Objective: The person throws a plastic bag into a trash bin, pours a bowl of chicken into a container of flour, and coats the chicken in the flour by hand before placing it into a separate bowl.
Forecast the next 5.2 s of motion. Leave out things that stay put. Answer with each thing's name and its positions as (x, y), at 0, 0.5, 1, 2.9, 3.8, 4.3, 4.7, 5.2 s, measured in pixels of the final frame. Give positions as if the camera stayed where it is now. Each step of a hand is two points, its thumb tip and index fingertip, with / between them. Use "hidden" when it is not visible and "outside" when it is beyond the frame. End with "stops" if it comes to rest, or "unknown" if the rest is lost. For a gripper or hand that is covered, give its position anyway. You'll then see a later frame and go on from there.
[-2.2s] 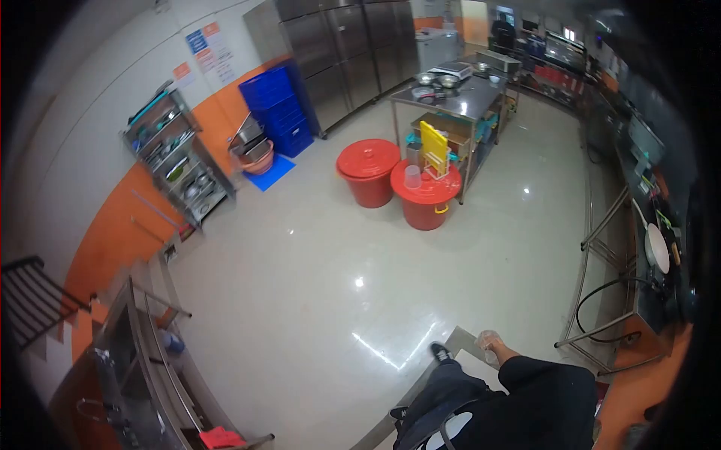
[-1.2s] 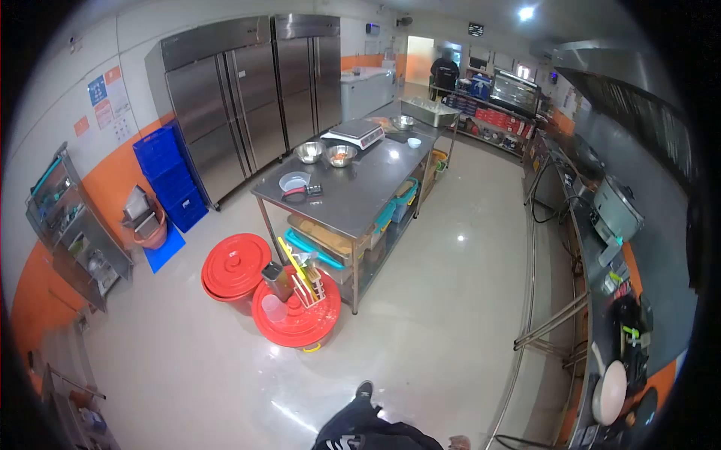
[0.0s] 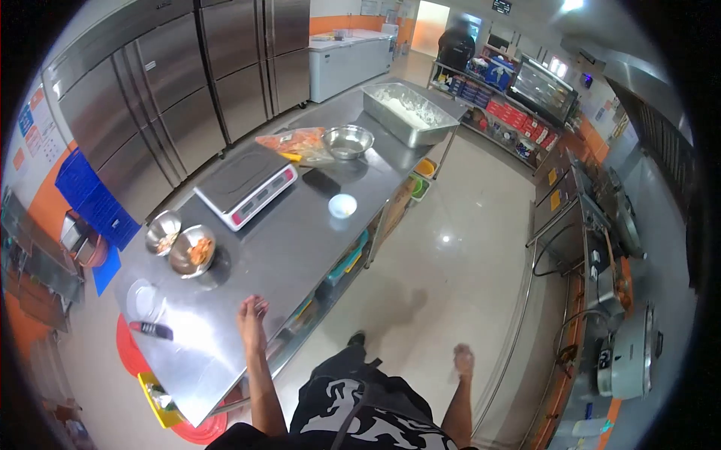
larger steel mixing bowl: (193, 251) (193, 251) (193, 251) hidden (212, 319) (199, 323) (336, 253) (420, 181)
steel bowl of pale chicken: (163, 233) (163, 233) (163, 233) hidden (176, 248) (182, 244) (326, 153) (404, 136)
orange marinated chicken pieces: (199, 251) (199, 251) (199, 251) hidden (215, 303) (204, 307) (340, 233) (425, 164)
left hand: (249, 298)/(253, 296) (401, 141)/(403, 148) (406, 125)/(406, 128) unknown
right hand: (455, 347)/(457, 346) (454, 361)/(452, 364) (495, 191)/(491, 193) unknown

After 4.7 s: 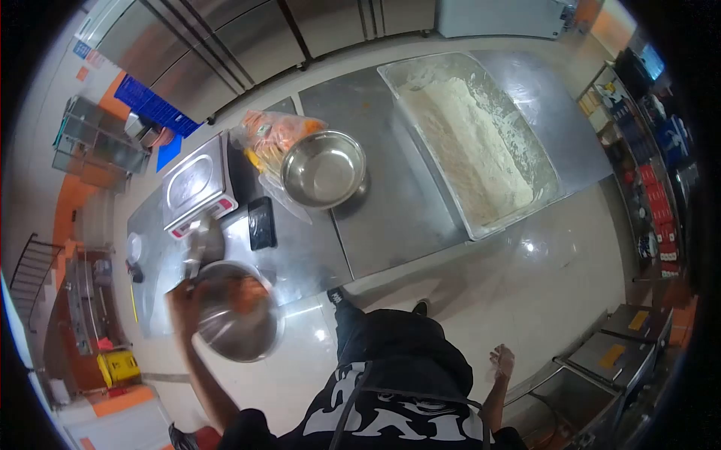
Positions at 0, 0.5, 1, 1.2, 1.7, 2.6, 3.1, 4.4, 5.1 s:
larger steel mixing bowl: (235, 312) (413, 287) (399, 237) (395, 231) (401, 230) (423, 222) stops
steel bowl of pale chicken: (203, 244) (405, 218) (395, 167) (393, 157) (391, 150) stops
orange marinated chicken pieces: (249, 296) (430, 278) (411, 225) (403, 221) (407, 222) (424, 207) (412, 216) stops
left hand: (202, 282)/(195, 280) (404, 247)/(396, 241) (389, 197)/(384, 192) (383, 192)/(379, 186) (386, 191)/(387, 183) (392, 205)/(369, 173) (386, 223)/(364, 206) (329, 233)/(326, 233) (328, 232)/(324, 233)
right hand: (502, 342)/(498, 344) (509, 355)/(503, 359) (517, 344)/(513, 344) (548, 311)/(542, 309) (536, 209)/(538, 211) (524, 187)/(528, 187) (408, 218)/(404, 212) (423, 210)/(417, 191) (417, 212)/(419, 203)

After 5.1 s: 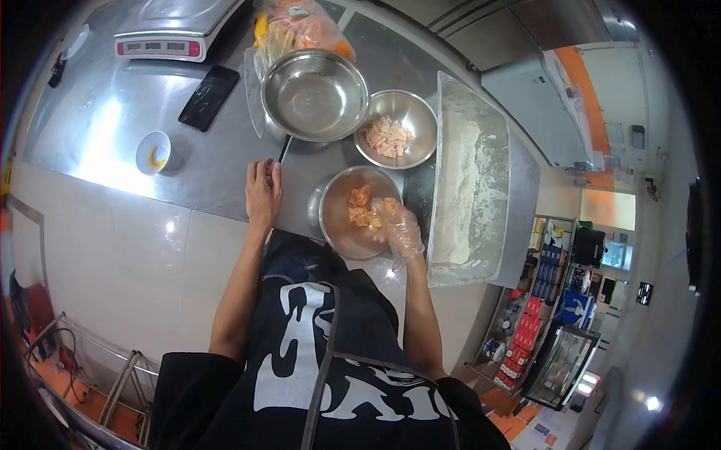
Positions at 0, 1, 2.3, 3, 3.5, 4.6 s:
orange marinated chicken pieces: (367, 209) (345, 203) (360, 209) stops
right hand: (376, 210)/(380, 201) (343, 206)/(340, 188) (381, 195)/(373, 199) (345, 219)/(341, 209) (341, 224)/(333, 211) (368, 226)/(365, 210)

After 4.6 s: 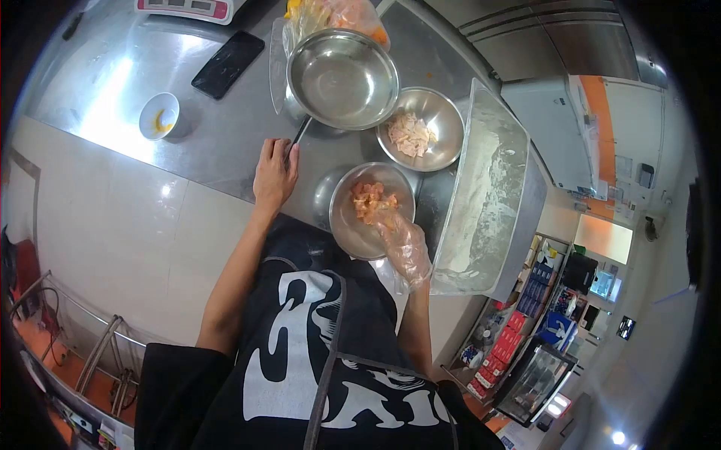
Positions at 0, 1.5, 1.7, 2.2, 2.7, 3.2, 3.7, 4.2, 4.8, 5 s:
larger steel mixing bowl: (372, 210) (372, 210) (372, 210) (372, 210) (372, 210) (372, 210) (389, 221) (517, 253) (544, 238) (544, 242)
orange marinated chicken pieces: (372, 200) (370, 197) (367, 197) (366, 204) (365, 206) (367, 200) (375, 204) (487, 220) (515, 223) (492, 249)
left hand: (296, 143)/(288, 139) (297, 143)/(289, 140) (297, 143)/(289, 141) (298, 144)/(290, 140) (297, 143)/(291, 139) (301, 145)/(293, 141) (347, 202)/(357, 188) (505, 224)/(515, 219) (535, 221)/(542, 226) (532, 232)/(538, 239)
right hand: (381, 226)/(380, 208) (353, 219)/(355, 212) (355, 215)/(361, 217) (374, 210)/(376, 204) (397, 214)/(395, 193) (356, 212)/(367, 182) (364, 235)/(364, 198) (481, 249)/(487, 234) (506, 239)/(518, 226) (517, 234)/(521, 223)

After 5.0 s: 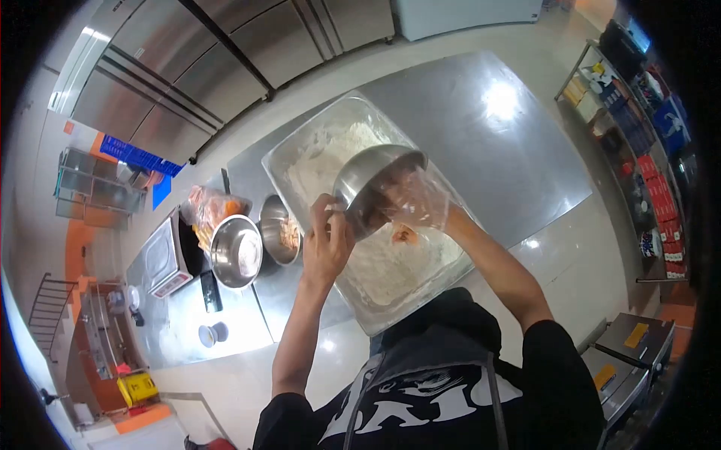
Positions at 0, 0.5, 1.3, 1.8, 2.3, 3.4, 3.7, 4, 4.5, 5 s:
larger steel mixing bowl: (376, 188) (375, 188) (274, 320) (283, 313) stops
rectangular steel flour container: (367, 214) (367, 214) (367, 214) (367, 214) (367, 214) (366, 213) (364, 218) (363, 217) (361, 211) (349, 209)
orange marinated chicken pieces: (403, 234) (403, 237) (402, 242) (402, 242) (402, 242) hidden hidden hidden hidden (355, 248)
left hand: (339, 213)/(339, 215) (332, 215)/(333, 216) (274, 352)/(260, 354) (279, 336)/(280, 338) (331, 300)/(332, 294) (341, 292)/(334, 284) (339, 294)/(338, 289) (338, 294)/(334, 287) (334, 292)/(333, 285) (315, 288)/(314, 280)
right hand: (384, 204)/(382, 185) (383, 212)/(373, 198) (423, 158)/(403, 159) (367, 166)/(357, 165) (381, 170)/(364, 170) (368, 246)/(357, 239) (403, 231)/(387, 223) (406, 257)/(403, 247) (365, 305)/(365, 270) (363, 251)/(355, 237)

